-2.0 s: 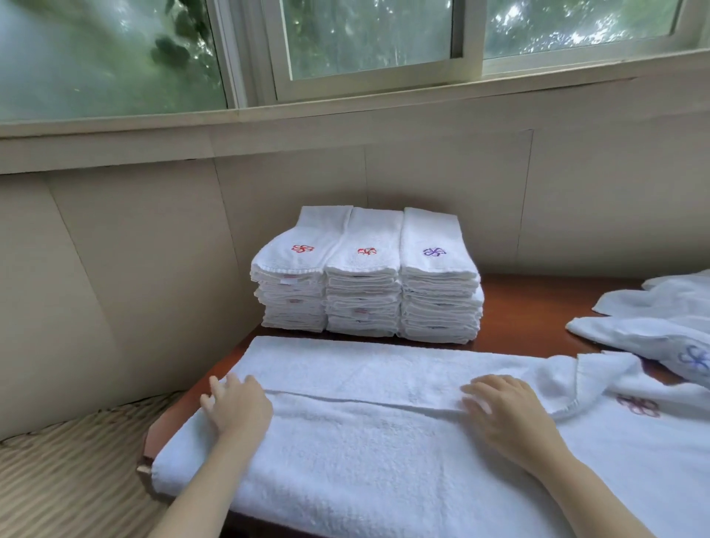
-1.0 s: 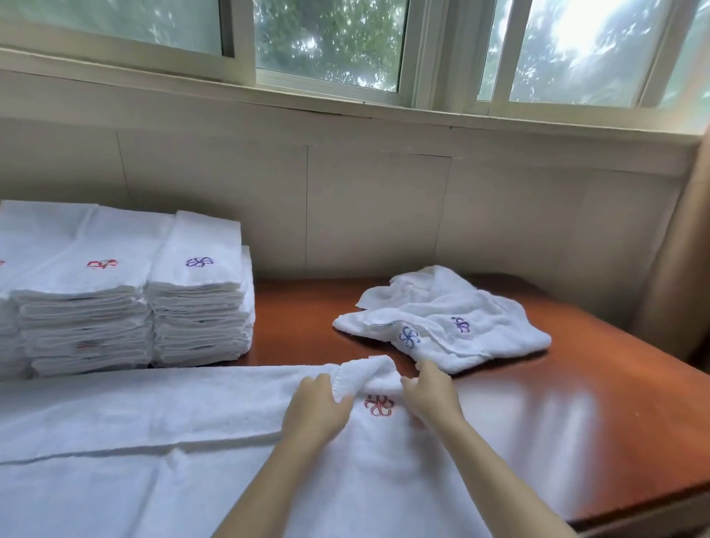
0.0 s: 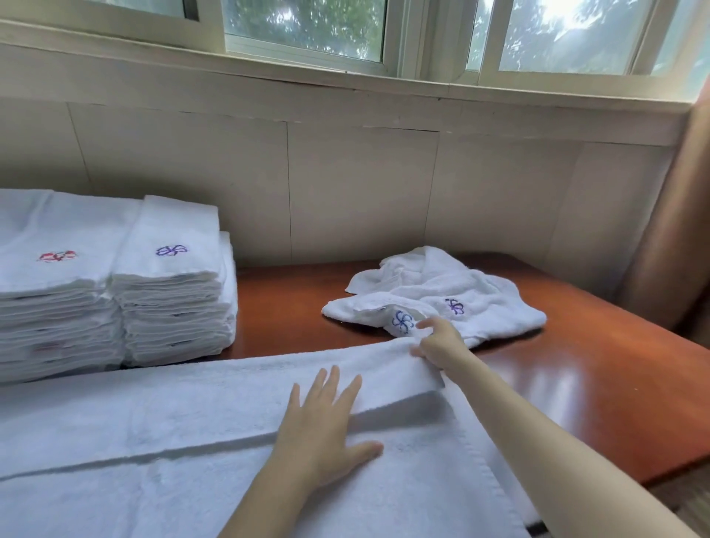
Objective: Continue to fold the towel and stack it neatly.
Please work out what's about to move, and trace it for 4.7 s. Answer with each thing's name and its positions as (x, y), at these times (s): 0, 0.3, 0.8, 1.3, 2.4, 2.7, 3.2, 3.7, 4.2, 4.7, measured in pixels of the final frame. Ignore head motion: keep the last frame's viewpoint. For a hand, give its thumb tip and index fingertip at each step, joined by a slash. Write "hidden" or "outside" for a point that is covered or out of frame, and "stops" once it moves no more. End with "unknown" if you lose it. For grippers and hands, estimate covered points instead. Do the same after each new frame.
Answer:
white towel with red flower emblem: (194, 449) (184, 448) (98, 494) (98, 494) (98, 494) (98, 494) (98, 494) (113, 498) (111, 439) (126, 430)
left hand: (380, 439)/(361, 368) (372, 451)/(356, 390) (225, 399)/(220, 370) outside (314, 402)/(307, 372) (220, 449)/(221, 403) outside outside outside outside
right hand: (416, 351)/(415, 329) (417, 357)/(417, 339) (350, 363)/(350, 347) (165, 410)/(169, 380) (357, 372)/(357, 352) (394, 361)/(394, 352) outside (220, 470)/(233, 472) (233, 364)/(240, 375) (230, 358)/(241, 366)

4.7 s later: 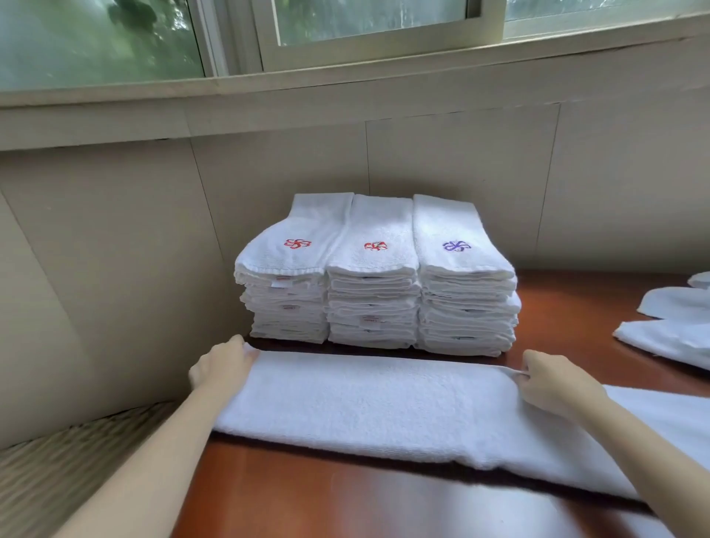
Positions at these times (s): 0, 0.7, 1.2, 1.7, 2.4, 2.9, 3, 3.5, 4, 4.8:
white towel with red flower emblem: (444, 413) (493, 443) (565, 482) (553, 478) (553, 478) (553, 478) (553, 478) (539, 465) (629, 472) (679, 486)
left hand: (251, 344)/(240, 354) (581, 429)/(540, 406) (615, 458)/(575, 412) (632, 475)/(618, 439) (469, 428)/(445, 388) (343, 401)/(297, 383) (326, 400)/(274, 398) (326, 382)/(294, 387) (527, 470)/(571, 440) (525, 426)/(482, 378)
right hand: (515, 365)/(529, 377) outside outside (709, 503)/outside (626, 443)/(613, 390) (525, 430)/(524, 399) (528, 429)/(526, 402) (531, 433)/(528, 418) (680, 384)/(583, 403) outside

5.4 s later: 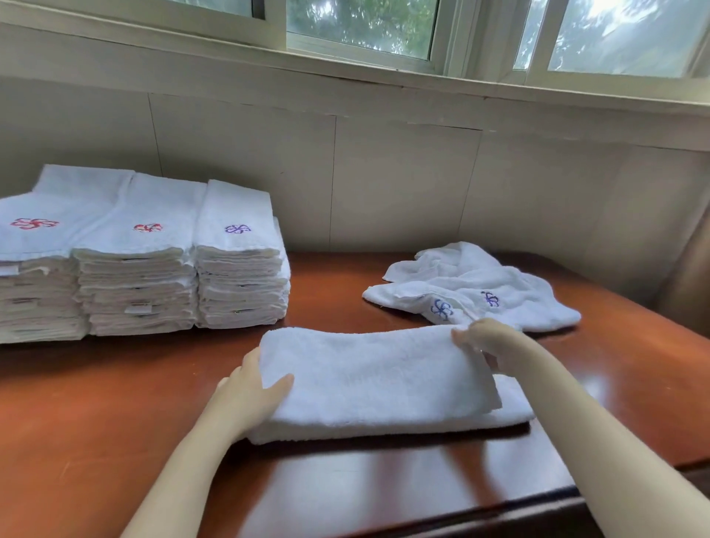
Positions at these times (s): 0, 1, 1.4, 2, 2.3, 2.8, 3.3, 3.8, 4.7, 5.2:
white towel with red flower emblem: (383, 379) (383, 380) (386, 382) (400, 385) (396, 390) (396, 390) (414, 374) (366, 395) (375, 398) (378, 409)
left hand: (288, 371)/(257, 345) (291, 368)/(256, 343) (301, 368)/(253, 348) (324, 384)/(279, 360) (344, 374)/(330, 326) (317, 359)/(309, 337) (311, 315)/(320, 321) (301, 383)/(281, 381) (323, 404)/(285, 391) (329, 444)/(323, 441)
right hand: (449, 333)/(453, 337) (466, 343)/(461, 346) (474, 321)/(474, 330) (497, 345)/(502, 343) (390, 344)/(392, 327) (463, 355)/(463, 339) (357, 356)/(351, 318) (463, 360)/(463, 352) (459, 351)/(473, 333) (426, 347)/(426, 327)

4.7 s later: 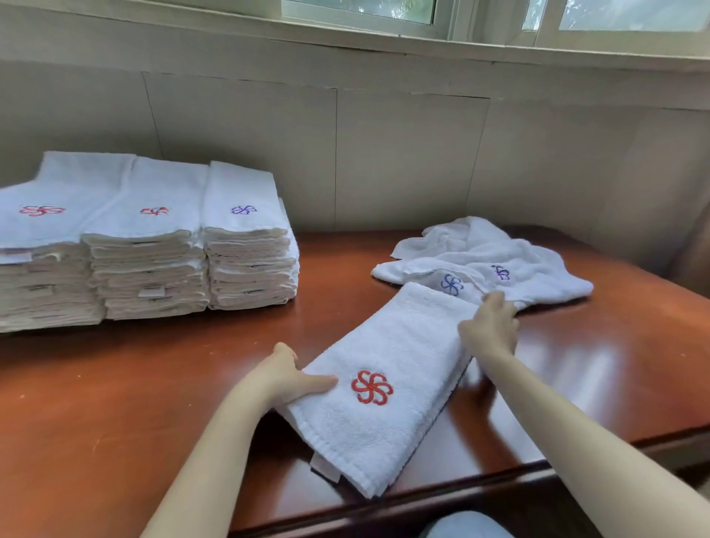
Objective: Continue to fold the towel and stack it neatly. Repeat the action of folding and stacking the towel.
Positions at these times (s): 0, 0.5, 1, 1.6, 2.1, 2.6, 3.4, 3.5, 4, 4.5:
white towel with red flower emblem: (388, 372) (392, 381) (399, 390) (196, 304) (52, 194) (49, 202) (52, 196) stops
left hand: (338, 378)/(300, 367) (347, 415)/(341, 412) (372, 392)/(385, 355) (146, 316)/(159, 249) (11, 191)/(19, 211) outside (59, 218)/(42, 191) (54, 226)/(58, 200) (286, 291)/(299, 288) (415, 321)/(419, 322)
right hand: (471, 324)/(484, 306) (437, 321)/(437, 301) (444, 337)/(459, 319) (266, 247)/(266, 197) (96, 191)/(111, 176) (93, 178)/(105, 183) (49, 196)/(69, 195) (68, 229)/(61, 207) (432, 307)/(430, 287) (500, 298)/(488, 294)

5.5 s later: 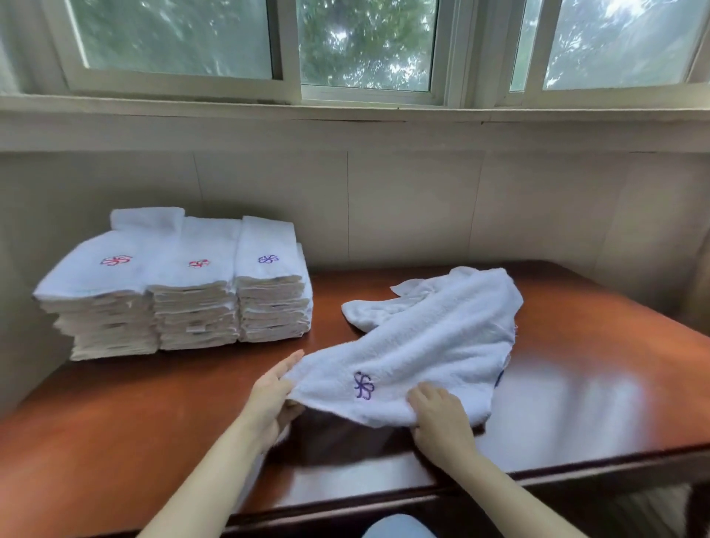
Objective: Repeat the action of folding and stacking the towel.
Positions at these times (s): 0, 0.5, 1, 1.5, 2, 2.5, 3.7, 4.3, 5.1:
white towel with purple flower emblem: (433, 349) (388, 366) (372, 384) (365, 375) (330, 400) (347, 392) (340, 394) (337, 417) (306, 455)
white towel with blue flower emblem: (377, 313) (377, 313) (377, 313) (377, 313) (377, 313) (403, 330) (485, 321) (480, 323) (480, 323)
left hand: (301, 388)/(304, 355) (217, 411)/(226, 394) (295, 417)/(314, 411) (305, 402)/(323, 392) (318, 395)/(319, 389) (307, 406)/(316, 387) (316, 378)/(277, 331) (239, 436)/(215, 419) (114, 455)/(77, 463)
right hand: (423, 421)/(411, 400) (332, 441)/(313, 412) (347, 371)/(342, 376) (401, 326)/(412, 334) (341, 365)/(336, 377) (412, 362)/(428, 347) (416, 339)/(432, 338) (429, 362)/(433, 365) (319, 385)/(306, 378)

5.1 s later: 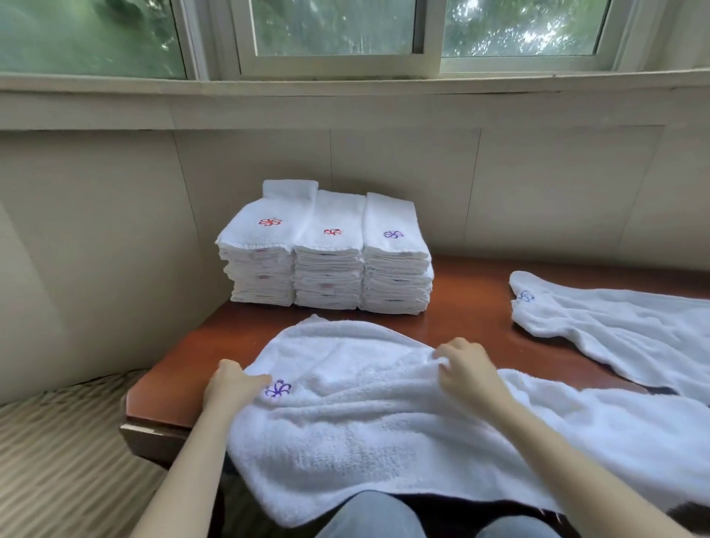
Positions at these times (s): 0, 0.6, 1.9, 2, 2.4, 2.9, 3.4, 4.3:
white towel with purple flower emblem: (427, 427) (494, 436) (414, 413) (410, 402) (418, 364) (401, 154) (418, 378) (386, 391)
left hand: (268, 381)/(241, 380) (393, 457)/(408, 407) (366, 286)/(373, 280) (369, 250)/(371, 245) (335, 179)/(339, 185) (242, 76)/(245, 81) (331, 398)/(327, 378) (261, 325)/(263, 309)
right hand: (446, 363)/(431, 354) (407, 351)/(415, 349) (492, 422)/(505, 448) (487, 415)/(483, 435) (530, 432)/(513, 426) outside/(706, 157) (520, 415)/(525, 408) (473, 339)/(470, 310)

